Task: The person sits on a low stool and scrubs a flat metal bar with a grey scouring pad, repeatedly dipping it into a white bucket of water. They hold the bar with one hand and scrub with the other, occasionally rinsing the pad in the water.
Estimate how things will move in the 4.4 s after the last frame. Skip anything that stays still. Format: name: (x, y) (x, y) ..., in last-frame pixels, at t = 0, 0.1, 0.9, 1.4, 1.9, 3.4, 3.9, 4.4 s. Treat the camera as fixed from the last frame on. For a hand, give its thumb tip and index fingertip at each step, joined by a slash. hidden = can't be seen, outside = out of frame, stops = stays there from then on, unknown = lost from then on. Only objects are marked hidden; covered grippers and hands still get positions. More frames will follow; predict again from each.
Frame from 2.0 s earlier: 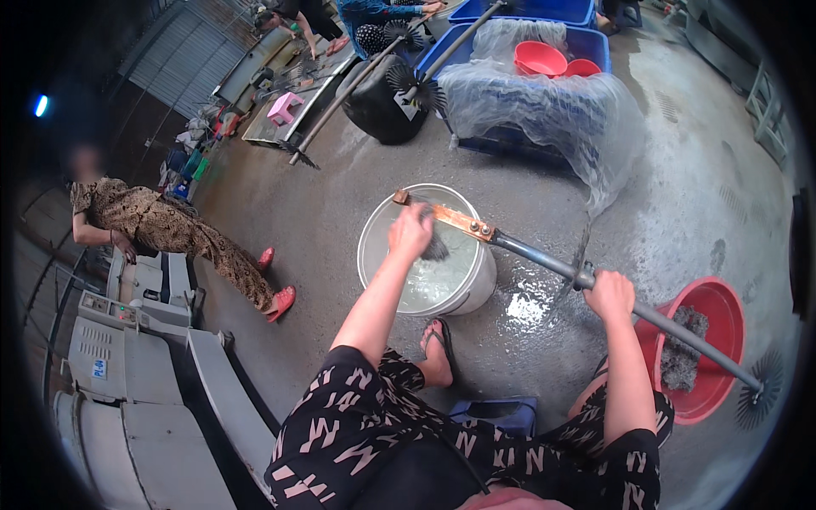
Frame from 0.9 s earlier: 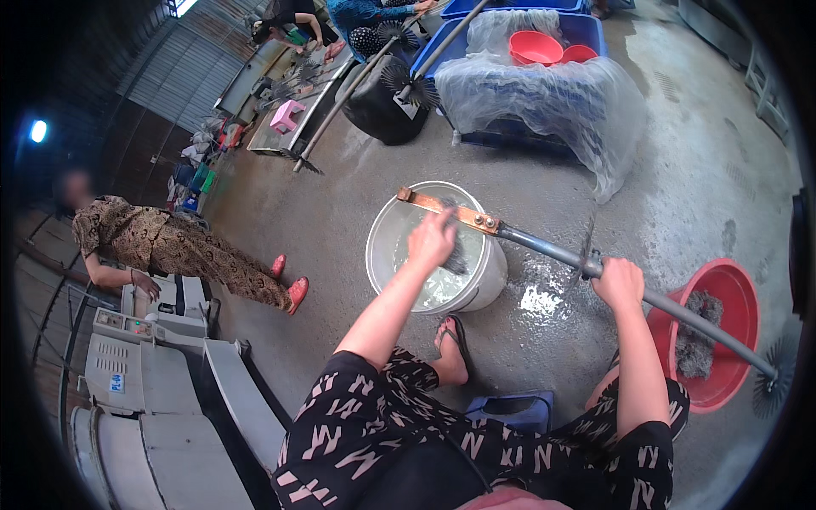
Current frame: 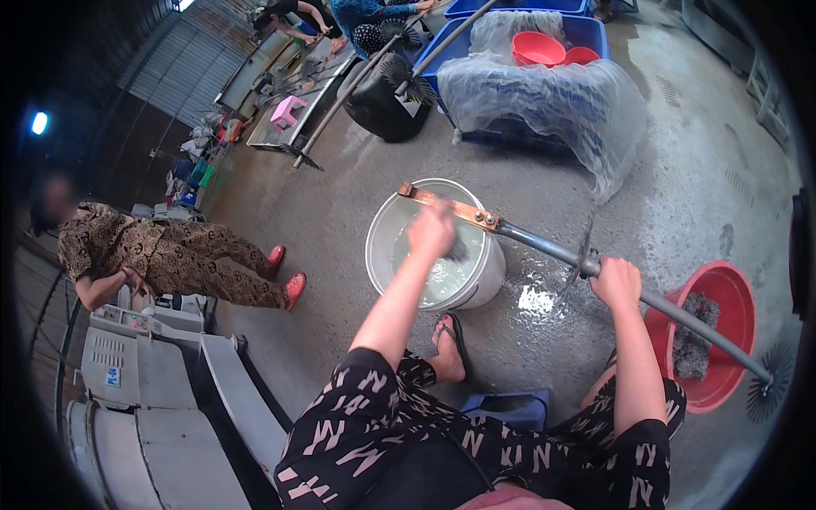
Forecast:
grey steel wool scouring pad: (450, 240) (463, 245) (427, 226) (469, 248) (437, 231) (459, 248) (436, 229) (451, 259)
left hand: (452, 219)/(452, 204) (457, 223)/(458, 209) (431, 209)/(429, 196) (463, 218)/(464, 205) (431, 213)/(433, 196) (452, 226)/(455, 207) (442, 230)/(430, 209) (462, 258)/(460, 237)

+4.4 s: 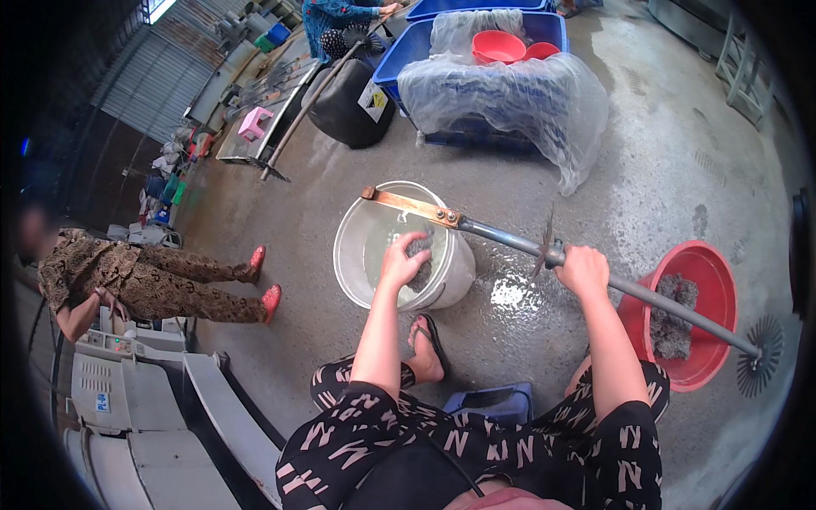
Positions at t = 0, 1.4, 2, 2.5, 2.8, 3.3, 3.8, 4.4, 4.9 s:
grey metal rod with flat copper bar and spiked discs: (537, 250) (546, 257) (556, 283) (557, 280) (555, 279) (555, 281) (548, 279) stops
grey steel wool scouring pad: (420, 260) (391, 259) (403, 281) (395, 257) (399, 264) (415, 254) (383, 253) (378, 252) (399, 264)
left hand: (430, 258)/(426, 238) (394, 250)/(382, 232) (408, 287)/(405, 260) (402, 249)/(386, 240) (403, 256)/(396, 243) (413, 265)/(410, 248) (398, 257)/(394, 240) (389, 263)/(391, 241) (397, 268)/(398, 247)
right hand: (562, 269)/(571, 260) (567, 276)/(573, 266) (579, 299)/(588, 291) (580, 296)/(589, 289) (579, 297)/(589, 288) (578, 296)/(586, 287) (572, 293)/(581, 286) stops

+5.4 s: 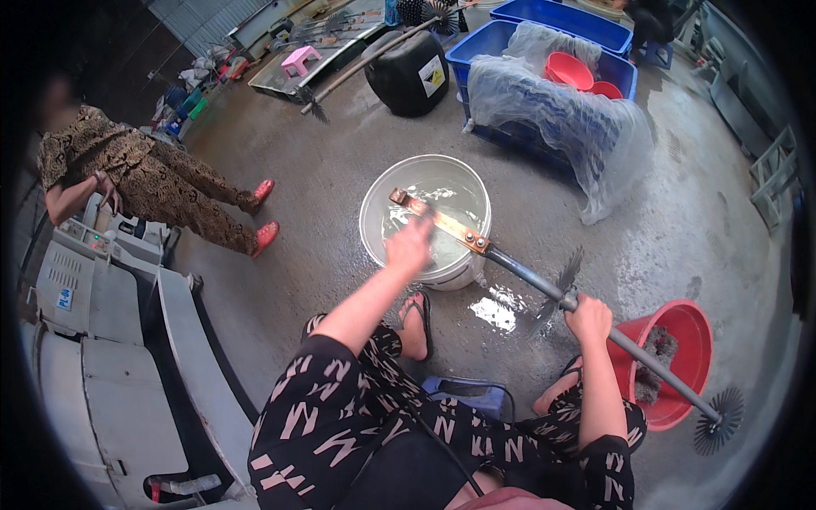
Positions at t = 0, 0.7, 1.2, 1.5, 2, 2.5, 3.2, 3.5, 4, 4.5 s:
grey metal rod with flat copper bar and spiked discs: (553, 292) (551, 290) (567, 283) (569, 282) (561, 288) (553, 289) stops
grey steel wool scouring pad: (425, 233) (434, 234) stops
left hand: (425, 244)/(437, 222) (440, 249)/(439, 223) (449, 248)/(442, 221) stops
right hand: (572, 311)/(581, 306) (570, 308)/(576, 303) (577, 311)/(592, 296) (584, 314)/(601, 291) (584, 291)/(590, 271) (586, 278)/(594, 256) (582, 284)/(592, 258) stops

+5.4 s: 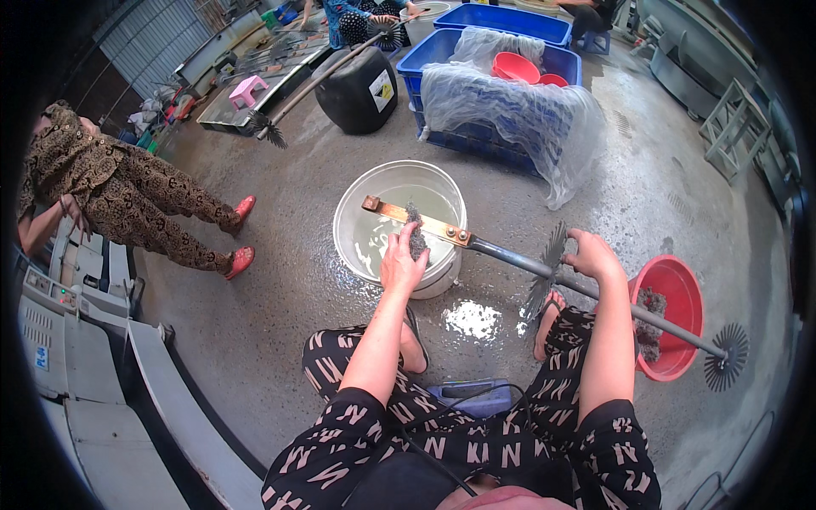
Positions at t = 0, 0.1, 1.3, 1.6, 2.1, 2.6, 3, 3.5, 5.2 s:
grey steel wool scouring pad: (416, 233) (416, 233) (416, 234) (417, 236) (413, 245) (406, 262) (379, 211) (360, 195) (392, 227)
right hand: (563, 262)/(569, 237) (563, 262)/(569, 237) (565, 261)/(569, 238) (566, 261)/(570, 239) (560, 297)/(572, 283) (560, 292)/(571, 281) (557, 294)/(570, 282) stops

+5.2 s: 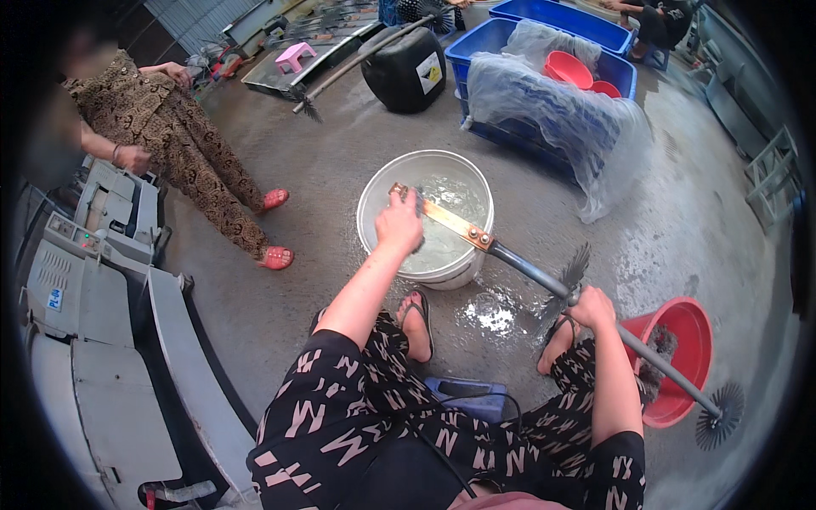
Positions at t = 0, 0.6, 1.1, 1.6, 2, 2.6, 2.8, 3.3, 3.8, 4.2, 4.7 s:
grey steel wool scouring pad: (416, 217) (406, 217) (408, 223) (421, 237) (413, 234) (408, 237) (449, 251) (417, 224) (408, 223) (408, 220) (406, 240)
left hand: (415, 216)/(410, 192) (414, 219)/(411, 191) (413, 229)/(414, 199) (414, 231)/(411, 202) (415, 230)/(411, 200) (414, 225)/(409, 198) (443, 255)/(450, 230) (417, 223)/(414, 195) (406, 227)/(399, 198) (414, 225)/(418, 199) (404, 248)/(424, 235)

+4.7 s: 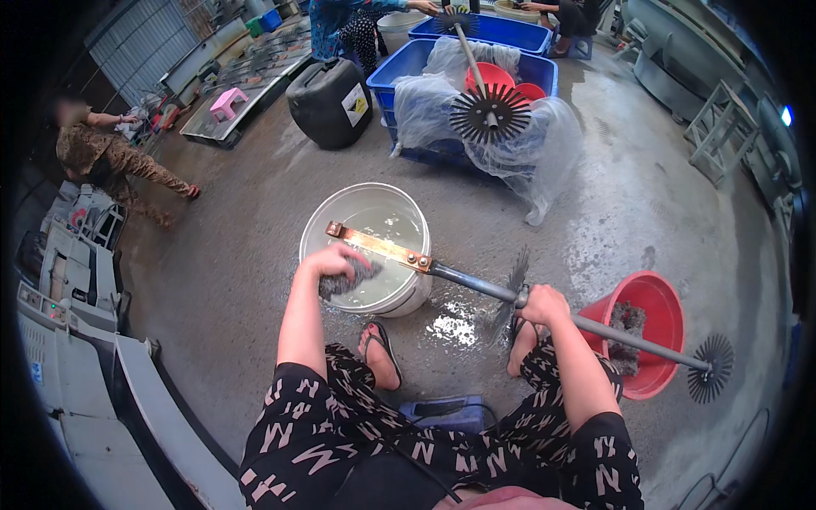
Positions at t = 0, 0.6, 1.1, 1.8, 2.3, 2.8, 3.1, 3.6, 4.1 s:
grey steel wool scouring pad: (349, 275) (359, 272) (362, 257) (392, 265) (358, 260) (352, 269) (348, 275) (372, 262) (381, 254)
left hand: (349, 284)/(367, 268) (367, 271)/(373, 254) (380, 249)/(369, 235) (384, 262)/(382, 247) (372, 263)/(368, 245) (374, 297)/(371, 287) (363, 269)/(367, 252) (390, 265)/(384, 248) (386, 242)/(375, 234)

